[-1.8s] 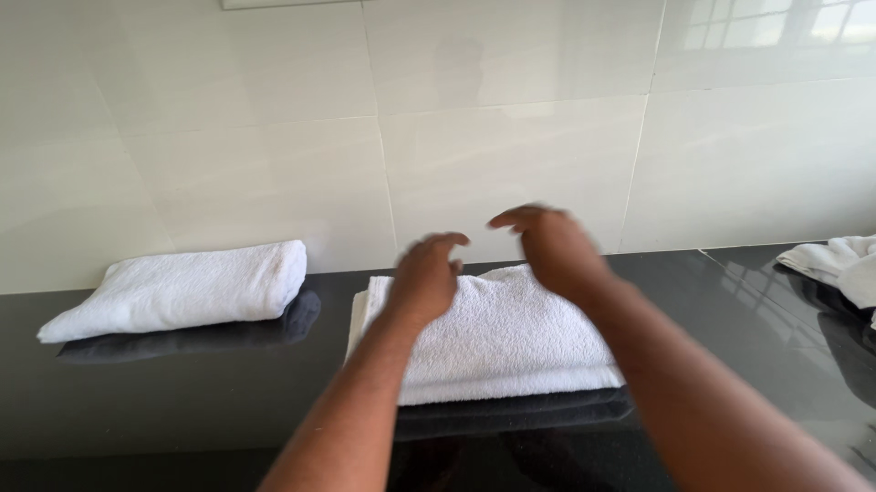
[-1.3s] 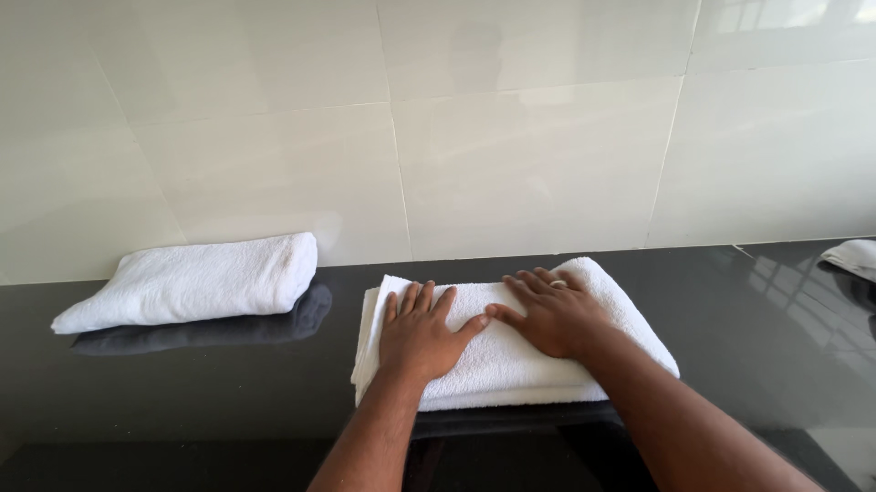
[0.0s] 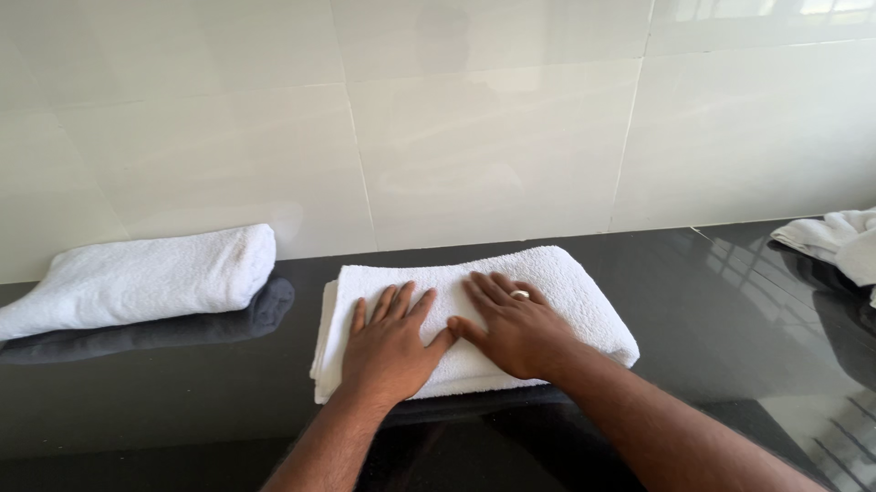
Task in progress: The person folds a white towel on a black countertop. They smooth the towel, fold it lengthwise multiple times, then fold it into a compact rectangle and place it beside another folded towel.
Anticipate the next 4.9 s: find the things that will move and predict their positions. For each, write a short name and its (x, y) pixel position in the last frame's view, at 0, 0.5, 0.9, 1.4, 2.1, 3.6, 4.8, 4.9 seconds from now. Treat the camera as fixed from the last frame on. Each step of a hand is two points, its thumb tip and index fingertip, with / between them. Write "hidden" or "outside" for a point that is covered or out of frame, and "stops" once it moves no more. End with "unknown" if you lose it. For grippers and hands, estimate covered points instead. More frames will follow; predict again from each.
folded white towel: (472, 325) (472, 326) (482, 327) (476, 330) (462, 271) (482, 357) stops
left hand: (448, 333)/(425, 298) (397, 320)/(386, 295) (361, 336)/(347, 311) (361, 318)/(323, 338) (350, 306)/(311, 266) (402, 302)/(389, 263) (390, 330)/(340, 304) (376, 328)/(330, 304)
right hand: (455, 321)/(470, 282) (515, 311)/(545, 260) (550, 303)/(598, 268) (566, 302)/(590, 322) (582, 267)/(593, 246) (525, 277)/(526, 256) (542, 294)/(575, 260) (544, 293)/(579, 262)

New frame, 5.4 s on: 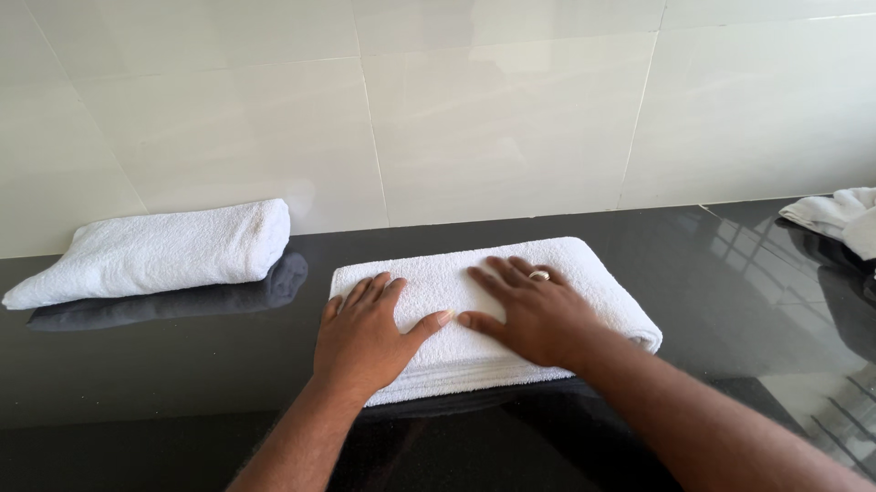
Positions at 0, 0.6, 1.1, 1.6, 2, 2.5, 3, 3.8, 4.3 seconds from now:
left hand: (446, 320)/(401, 280) (417, 306)/(374, 277) (391, 295)/(360, 274) (426, 290)/(400, 254) (430, 297)/(397, 270) (388, 285)/(325, 276) (380, 290)/(357, 313) (352, 291)/(351, 293) (352, 282)/(328, 261)
right hand: (461, 319)/(470, 269) (530, 285)/(550, 245) (550, 266)/(578, 237) (495, 294)/(487, 249) (504, 291)/(517, 253) (543, 266)/(593, 244) (574, 263)/(596, 284) (578, 248)/(587, 275) (578, 247)/(603, 242)

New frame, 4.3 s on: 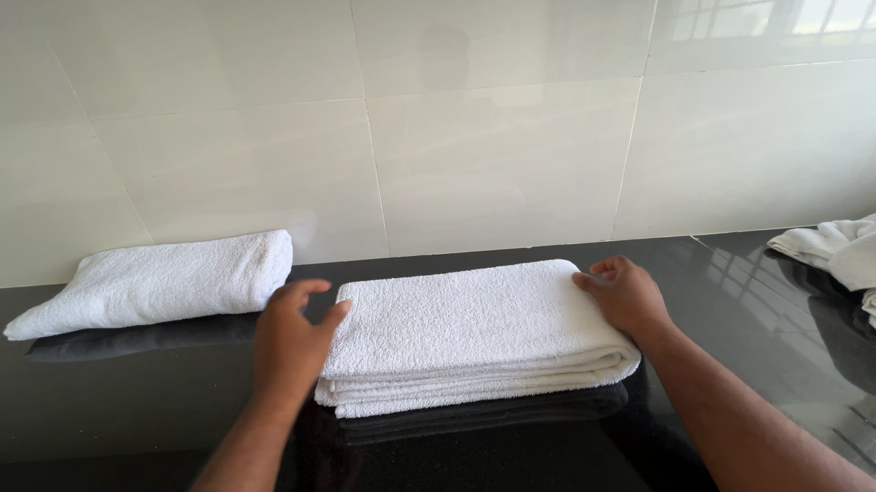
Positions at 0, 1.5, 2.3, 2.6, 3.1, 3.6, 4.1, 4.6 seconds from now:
folded white towel: (475, 336) (476, 333) (475, 361) (469, 368) (466, 370) (472, 361) (507, 364) (511, 364)
left hand: (351, 310)/(328, 290) (390, 406)/(380, 304) (412, 327)/(403, 323) (405, 330)/(390, 358) (418, 349)/(393, 354) (367, 370)/(359, 332) (433, 346)/(427, 312) (508, 409)/(454, 329)
right hand: (571, 274)/(594, 270) (519, 300)/(519, 270) (502, 321)/(535, 330) (448, 354)/(440, 338) (446, 365)/(440, 321) (446, 378)/(480, 335) (432, 365)/(425, 330) (474, 335)/(485, 294)

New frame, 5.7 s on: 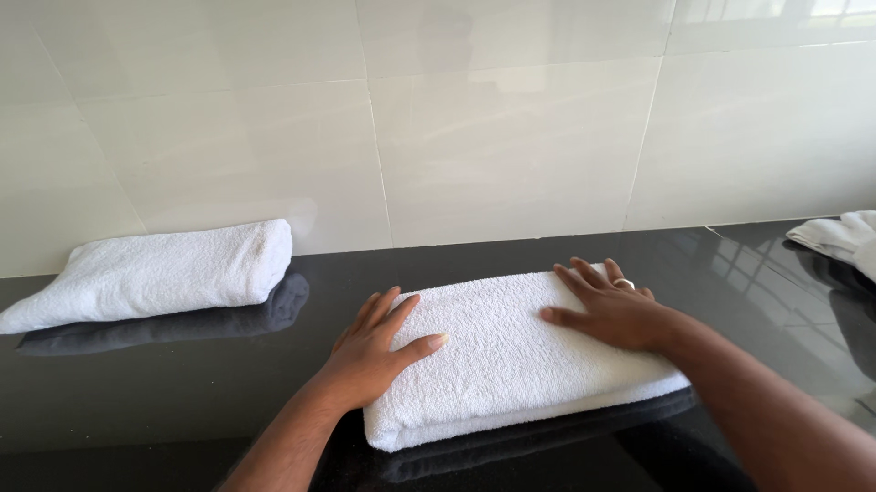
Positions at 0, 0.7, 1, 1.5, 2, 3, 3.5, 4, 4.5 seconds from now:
folded white towel: (517, 353) (522, 351) (524, 346) (506, 318) (507, 331) (514, 342) (514, 342) (467, 347) (415, 329)
left hand: (437, 339)/(411, 301) (398, 320)/(364, 341) (410, 334)/(363, 326) (351, 343)/(359, 306) (431, 330)/(427, 302) (377, 318)/(353, 336) (395, 333)/(350, 321) (333, 325)/(320, 330) (267, 310)/(262, 311)
right hand: (550, 310)/(564, 268) (616, 282)/(633, 307) (620, 278)/(625, 295) (651, 290)/(626, 271) (575, 303)/(565, 285) (610, 296)/(624, 333) (609, 294)/(613, 299) (570, 318)/(584, 309) (532, 310)/(545, 279)

